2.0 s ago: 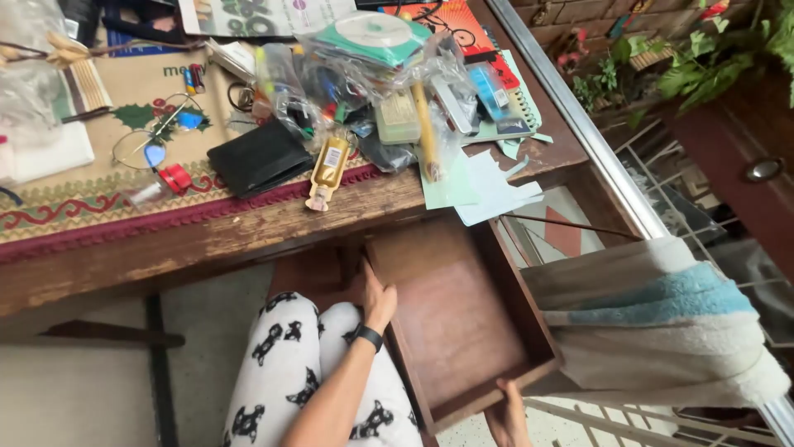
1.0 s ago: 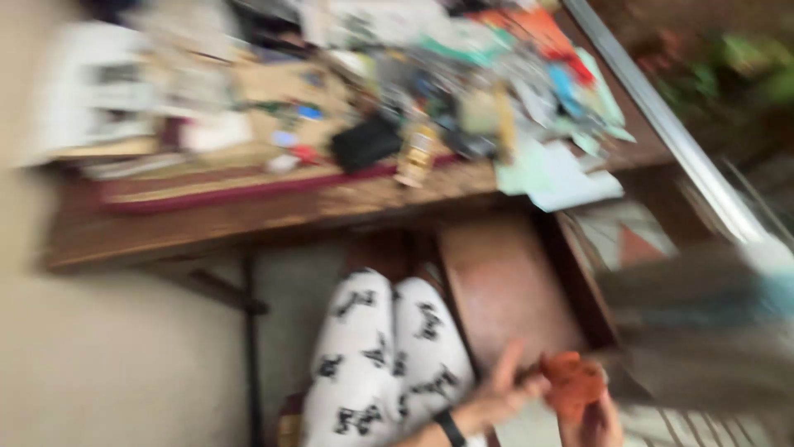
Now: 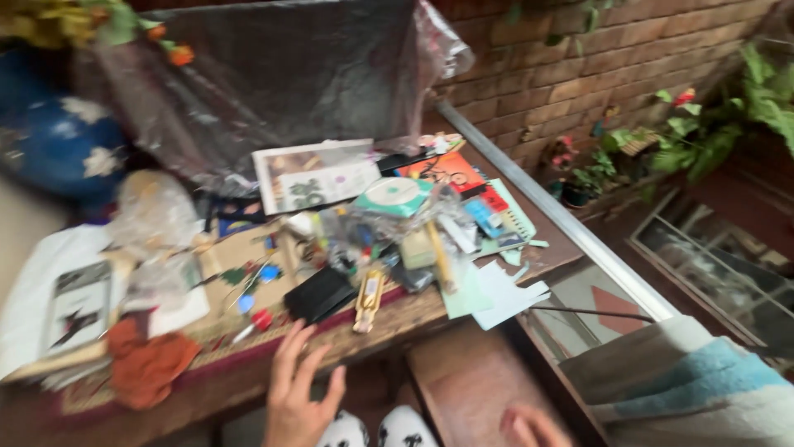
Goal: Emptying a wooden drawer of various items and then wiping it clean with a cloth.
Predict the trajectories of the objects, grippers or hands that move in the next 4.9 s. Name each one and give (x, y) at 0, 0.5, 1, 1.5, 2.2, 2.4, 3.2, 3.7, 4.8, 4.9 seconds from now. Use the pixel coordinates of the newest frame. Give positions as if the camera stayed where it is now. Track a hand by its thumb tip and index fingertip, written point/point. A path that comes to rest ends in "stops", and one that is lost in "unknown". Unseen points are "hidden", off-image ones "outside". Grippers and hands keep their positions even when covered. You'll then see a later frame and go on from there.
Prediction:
yellow and teal disc sleeves in plastic bag: (393, 196) (393, 196) (393, 196) (393, 196) (387, 195) (399, 177) (443, 139) (555, 413) (494, 357) (492, 354)
small plastic bag of dark pens: (362, 236) (362, 236) (362, 236) (362, 236) (362, 236) (386, 229) (395, 192) (499, 438) (465, 397) (464, 368)
left hand: (337, 365)/(330, 344) (465, 313)/(457, 274) (468, 317)/(455, 271) (468, 318)/(456, 266) (465, 317)/(456, 271) (461, 313)/(456, 269) (439, 295)/(423, 262) (517, 428)/(499, 409) (468, 368)/(439, 379) (454, 365)/(427, 375)
right hand: (525, 402)/(517, 395) (504, 186)/(523, 209) (482, 184)/(514, 172) (468, 174)/(495, 156) (403, 219)/(385, 192) (419, 205)/(410, 169) (460, 168)/(464, 169) (565, 446)/(565, 419) (485, 350)/(513, 337) (465, 391)/(484, 372)

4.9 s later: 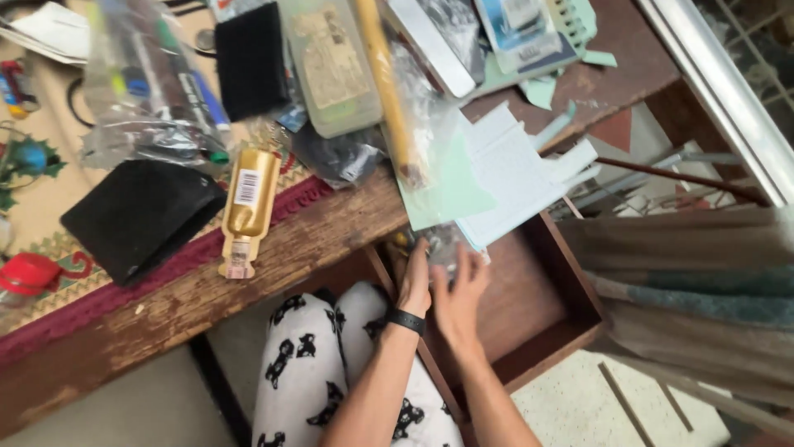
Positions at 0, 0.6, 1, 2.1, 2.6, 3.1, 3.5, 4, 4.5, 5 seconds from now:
yellow and teal disc sleeves in plastic bag: (474, 237) (464, 222) stops
small plastic bag of dark pens: (434, 248) (400, 234) (399, 241) stops
stack of notebooks and papers with red bicycle cover: (552, 56) (552, 56) (552, 56) (552, 56) (552, 56) outside outside outside (687, 168) (496, 272)
bundle of blue packet, bagged grey case and dark booklet: (462, 35) (462, 35) (462, 35) (462, 35) (462, 35) (462, 35) outside (416, 29) (401, 65) (401, 65)
left hand: (423, 240)/(390, 245) (397, 324)/(374, 285) (410, 349)/(406, 310) unknown
right hand: (435, 271)/(460, 245) (383, 234)/(397, 208) (423, 261)/(427, 232) (449, 191)/(468, 167) (578, 35)/(607, 36) outside outside outside (784, 252)/(746, 221) (542, 297)/(547, 283)

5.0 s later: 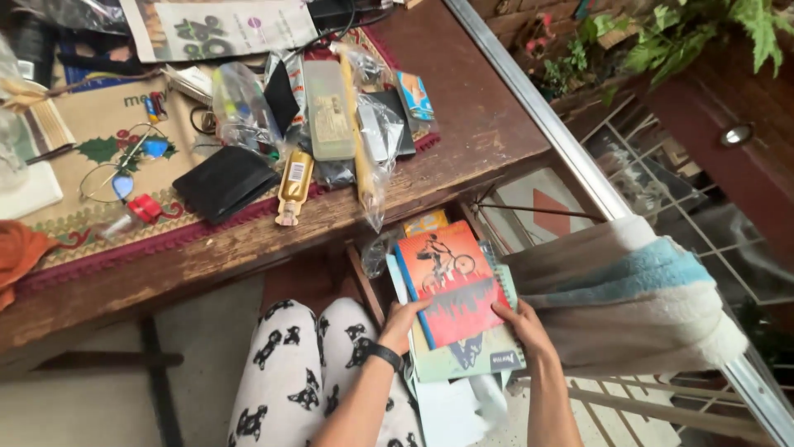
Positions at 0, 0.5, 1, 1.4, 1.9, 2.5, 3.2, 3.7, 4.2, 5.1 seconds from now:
yellow and teal disc sleeves in plastic bag: (424, 225) (424, 225) (424, 225) (424, 225) (441, 231) (476, 301) (433, 225) (440, 225) stops
stack of notebooks and papers with red bicycle cover: (453, 298) (433, 263) (449, 310) (436, 313) (433, 298) (431, 268) (425, 282) (446, 290) (449, 279) (446, 281)
left hand: (435, 297)/(416, 295) (404, 250)/(382, 266) (436, 322)/(425, 315) (434, 321)/(422, 316) (439, 318)/(425, 309) (415, 264)/(414, 264) (383, 262)/(382, 253) (391, 264)/(383, 256) (402, 258)/(399, 247) (444, 308)/(449, 292)
right hand: (485, 300)/(489, 295) (442, 251)/(455, 228) (479, 306)/(489, 298) (446, 238)/(447, 240) (448, 233)/(450, 238) (494, 319)/(500, 316) (441, 242)/(476, 234) (390, 329)/(395, 291) (404, 306)/(389, 276) (418, 368)/(421, 335)

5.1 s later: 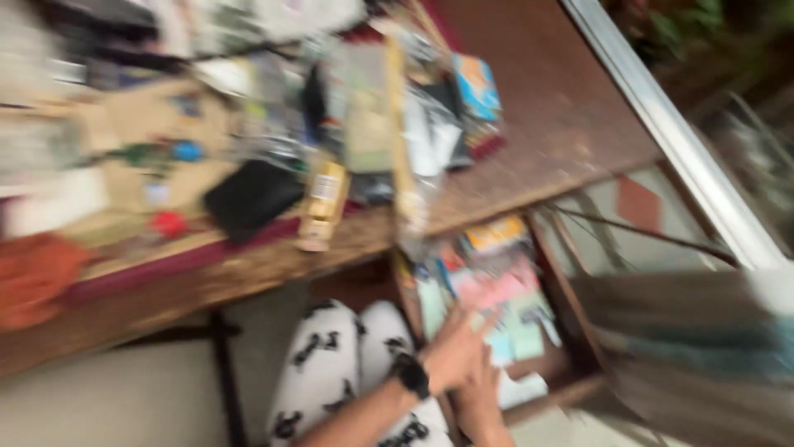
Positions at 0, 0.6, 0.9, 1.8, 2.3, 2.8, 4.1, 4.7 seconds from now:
black leather wallet: (253, 200) (269, 196) (238, 280) (430, 310) (423, 317) stops
clear plastic bag of markers: (270, 109) (270, 109) (270, 109) (270, 109) (161, 77) (517, 344) (536, 366) (536, 366)
gold bottle-shaped sachet: (323, 202) (323, 202) (323, 202) (323, 202) (323, 202) (323, 202) (306, 171) hidden
wooden flute in plastic wrap: (402, 143) (402, 143) (402, 143) (402, 143) (402, 143) (402, 143) (402, 143) (434, 154)
bundle of blue packet, bagged grey case and dark booklet: (444, 122) (444, 122) (444, 122) (444, 122) (444, 122) (444, 122) (440, 98) (495, 170)
left hand: (484, 335)/(491, 316) (279, 222)/(244, 157) (270, 306)/(234, 243) (304, 139)/(250, 98) (158, 111)/(122, 54) (484, 346)/(509, 320) (314, 206)/(290, 160) (466, 196)/(439, 176)
right hand: (452, 382)/(459, 348) (454, 360)/(471, 334) (460, 389)/(476, 365) (434, 313)/(458, 288) (494, 368)/(495, 351) (600, 397)/(586, 377) (407, 131)/(468, 74) (461, 183)/(534, 110)

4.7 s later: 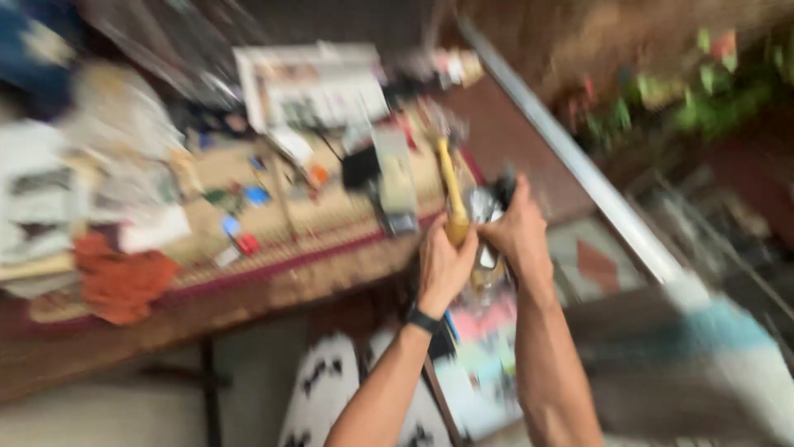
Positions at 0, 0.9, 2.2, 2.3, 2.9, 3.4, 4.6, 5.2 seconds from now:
wooden flute in plastic wrap: (454, 199) (450, 344) (450, 327) (450, 323) (448, 328) (448, 328) hidden hidden
bundle of blue packet, bagged grey case and dark booklet: (493, 214) (484, 336) (498, 321) stops
translucent case with 3D glasses packet and black pouch: (395, 171) (395, 171) (395, 171) (395, 171) (393, 151) (385, 202) (450, 362) (436, 338)
small orange box: (318, 175) (318, 175) (318, 175) (318, 175) (318, 175) (318, 175) (318, 175) (364, 193)
left hand: (478, 227)/(454, 216) (463, 353)/(445, 341) (463, 375)/(457, 354) (472, 386)/(464, 361) (385, 176)/(381, 145) (386, 243)/(370, 206) (424, 303)/(422, 279) (362, 180)/(371, 180)
right hand: (470, 222)/(518, 172) (473, 353)/(490, 308) (466, 399)/(469, 370) (473, 397)/(475, 367) (469, 382)/(474, 362) (476, 376)/(482, 358) (444, 304)/(458, 283) (467, 205)/(477, 188)

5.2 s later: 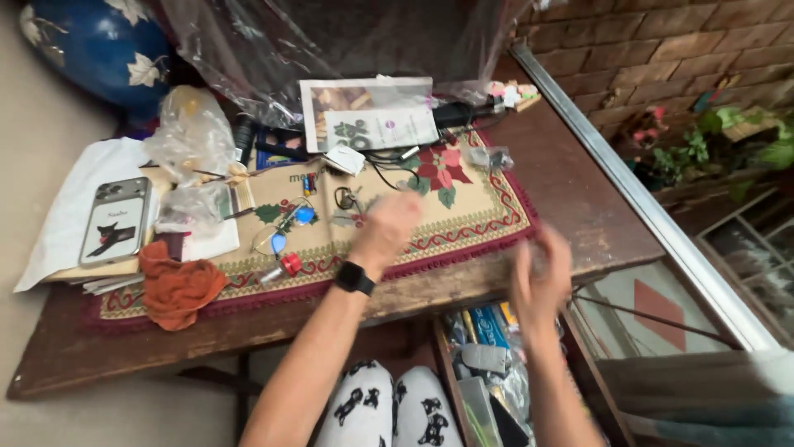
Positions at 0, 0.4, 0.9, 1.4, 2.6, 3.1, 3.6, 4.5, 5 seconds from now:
small orange box: (410, 225) (442, 242) hidden hidden hidden hidden hidden hidden hidden
small clear bag with grey items: (490, 159) (478, 178) (522, 386) (501, 372) hidden hidden hidden hidden hidden
wire-rimmed eyeglasses: (287, 230) (287, 230) (287, 230) (289, 198) hidden hidden hidden hidden hidden
small clear bottle with red cap: (284, 267) (284, 267) (284, 267) (284, 267) (284, 267) (444, 334) (577, 390) (522, 360) (493, 345)
left hand: (408, 212)/(417, 213) (456, 242)/(438, 237) (494, 406)/(497, 383) (289, 208)/(281, 198) (364, 344)/(377, 326) (486, 299)/(491, 309) (590, 440)/(583, 390) (492, 361)/(493, 345) (520, 384)/(509, 358)
right hand: (517, 246)/(529, 230) (483, 183)/(479, 169) (529, 429)/(540, 410) (507, 416)/(524, 398) (527, 396)/(570, 381) unknown

